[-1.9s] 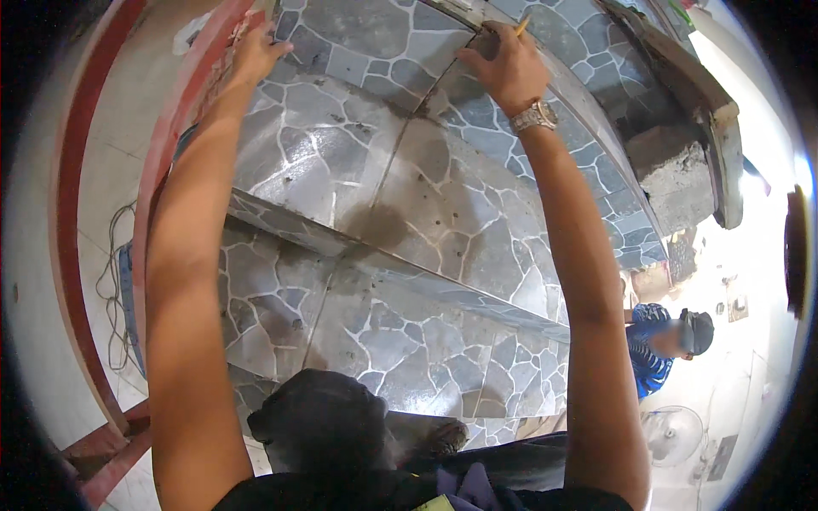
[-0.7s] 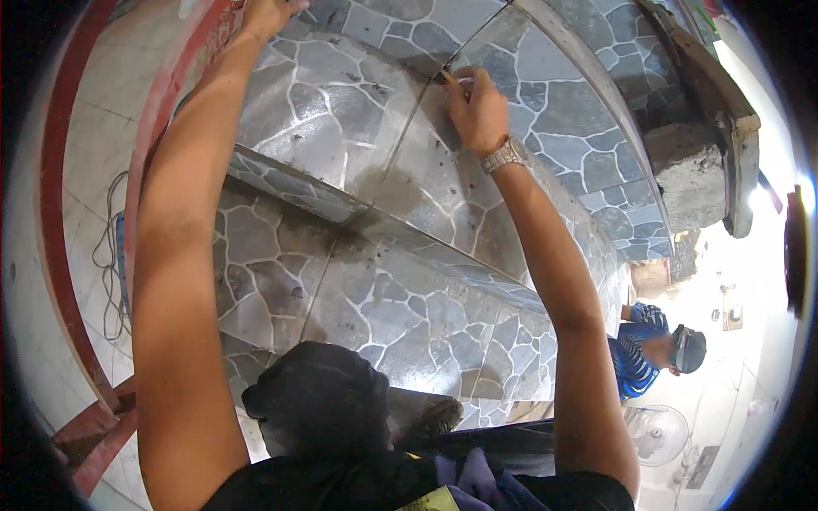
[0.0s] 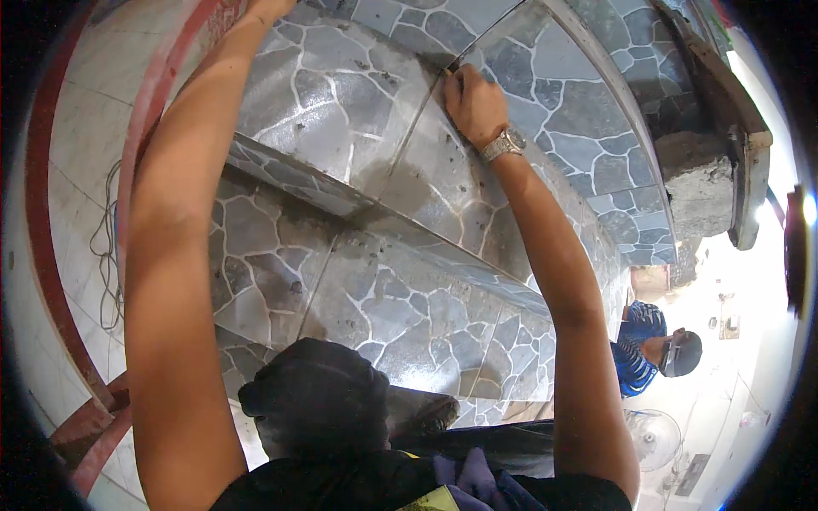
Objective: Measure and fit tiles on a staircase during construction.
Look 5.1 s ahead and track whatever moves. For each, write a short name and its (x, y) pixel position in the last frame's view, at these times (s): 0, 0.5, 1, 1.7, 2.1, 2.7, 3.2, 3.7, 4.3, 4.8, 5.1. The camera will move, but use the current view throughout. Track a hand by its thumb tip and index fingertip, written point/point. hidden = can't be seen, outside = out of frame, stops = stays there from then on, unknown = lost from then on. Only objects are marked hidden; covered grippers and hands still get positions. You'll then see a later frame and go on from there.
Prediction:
stone-patterned tile with large oval motif: (409, 18) (412, 21) (409, 24) (415, 2) outside outside outside outside (430, 20) (438, 38) outside
short yellow pencil: (449, 73) (450, 72) (449, 72) (461, 72) (467, 70) hidden hidden hidden hidden hidden hidden
left hand: outside outside outside outside outside outside outside outside outside (320, 10)/(311, 1) outside
right hand: (448, 75)/(457, 77) (450, 75)/(459, 75) (449, 74)/(459, 76) (461, 76)/(460, 77) (473, 77)/(472, 75) (500, 40)/(499, 28) (494, 33)/(500, 21) (497, 33)/(502, 23) (546, 77)/(546, 80) (551, 90)/(545, 92) (503, 27)/(499, 30)

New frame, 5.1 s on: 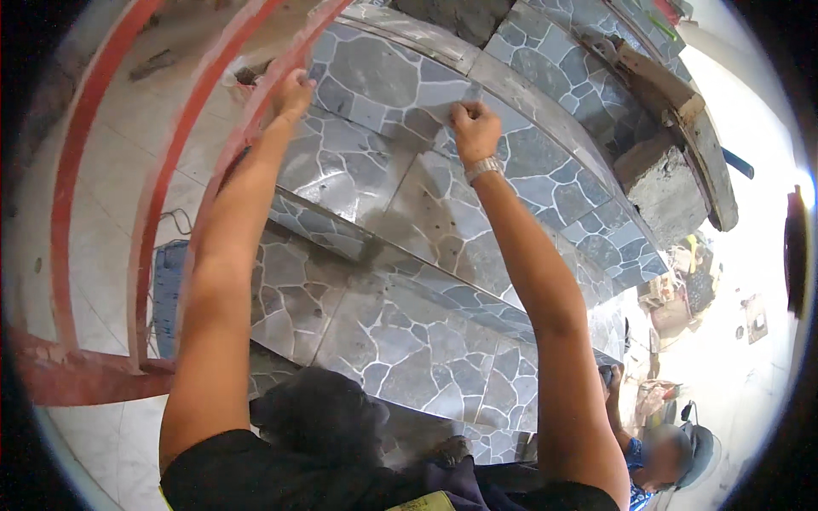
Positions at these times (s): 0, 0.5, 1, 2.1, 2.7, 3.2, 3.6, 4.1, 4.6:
stone-patterned tile with large oval motif: (387, 84) (386, 85) (389, 83) (390, 90) (393, 88) (395, 86) (376, 84) (383, 87) (402, 101)
left hand: (319, 80)/(312, 74) (326, 76)/(317, 69) (330, 75)/(319, 70) (327, 76)/(316, 71) (328, 81)/(323, 73) (331, 74)/(329, 70) (323, 63)/(317, 56) (325, 48)/(321, 46) (331, 55)/(324, 49)
right hand: (460, 104)/(460, 107) (456, 98)/(456, 98) (478, 81)/(482, 68) (473, 82)/(481, 64) (478, 80)/(487, 66) (486, 80)/(494, 66) (482, 80)/(488, 65) (468, 82)/(477, 65) (466, 80)/(478, 62)

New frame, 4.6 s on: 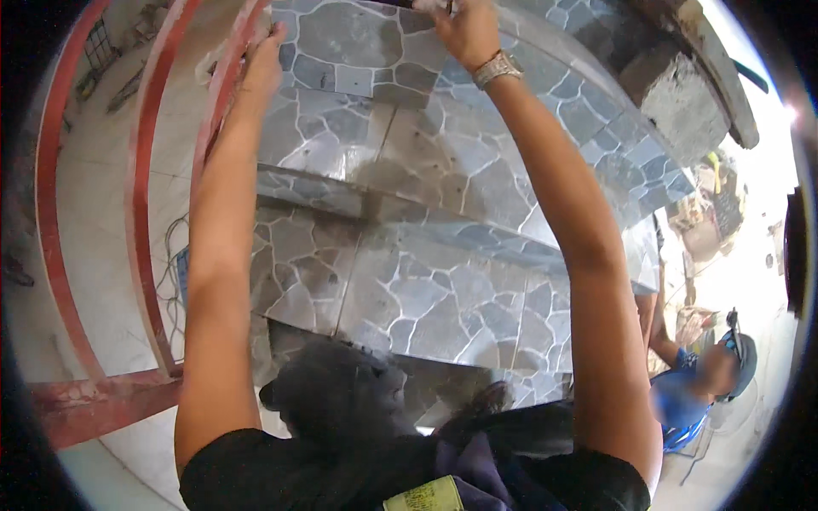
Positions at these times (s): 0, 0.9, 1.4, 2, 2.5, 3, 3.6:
stone-patterned tile with large oval motif: (358, 51) (475, 182) stops
narrow grey stone-patterned tile: outside outside outside outside outside outside (498, 8)
left hand: (282, 29)/(275, 26) (385, 130)/(397, 119) (389, 132)/(383, 129) (377, 75)/(374, 55) outside outside (412, 0)/outside
right hand: (424, 14)/outside (538, 180)/(528, 187) (526, 183)/(522, 184) (545, 184)/(539, 178) (593, 217)/(577, 203) (591, 211)/(576, 197) (532, 43)/(515, 49)

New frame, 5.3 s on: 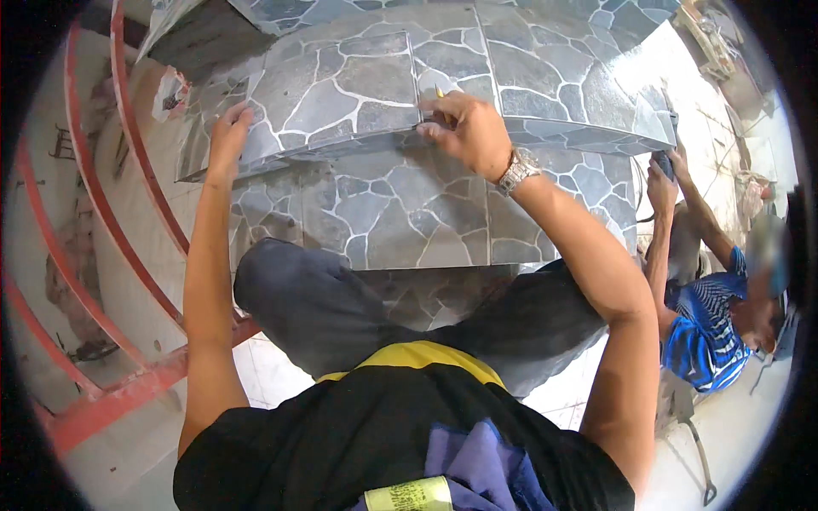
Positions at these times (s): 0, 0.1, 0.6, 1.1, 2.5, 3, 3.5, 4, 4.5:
short yellow pencil: (440, 93) (437, 92) (439, 90) (439, 92) hidden (457, 71) (439, 45) (432, 49) (427, 40)
left hand: (247, 108)/(246, 103) (248, 106)/(248, 101) (253, 106)/(250, 103) (251, 109)/(245, 104) (376, 92)/(377, 54) (390, 120)/(388, 70) stops
right hand: (423, 127)/(425, 107) (423, 124)/(422, 104) (426, 126)/(424, 105) (432, 122)/(425, 107) (423, 112)/(433, 111) (440, 82)/(433, 67) (428, 46)/(424, 48) (422, 54)/(424, 52) (415, 43)/(419, 41)

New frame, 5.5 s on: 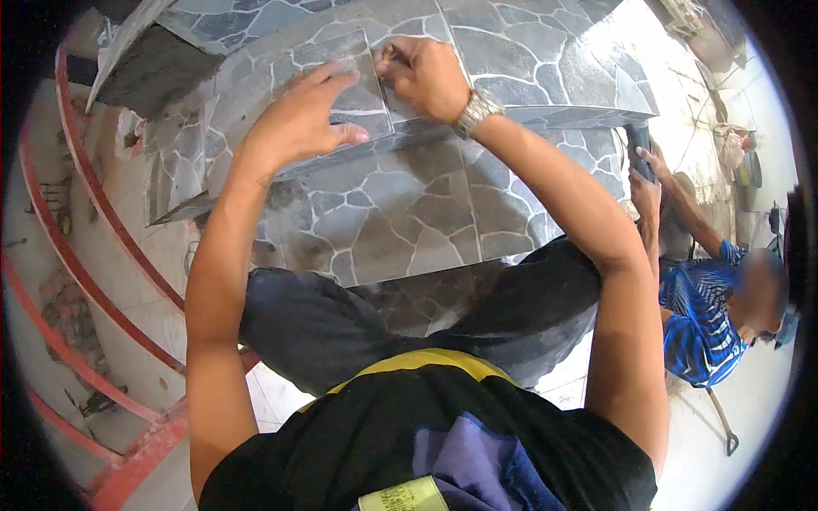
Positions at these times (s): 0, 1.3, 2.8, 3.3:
narrow grey stone-patterned tile: (297, 115) (298, 113) (115, 48) (110, 44)
left hand: (361, 136)/(351, 74) (349, 117)/(332, 67) (80, 103)/(87, 74) (138, 37)/(143, 25)
right hand: (383, 63)/(385, 60) (430, 163)/(423, 161) outside outside

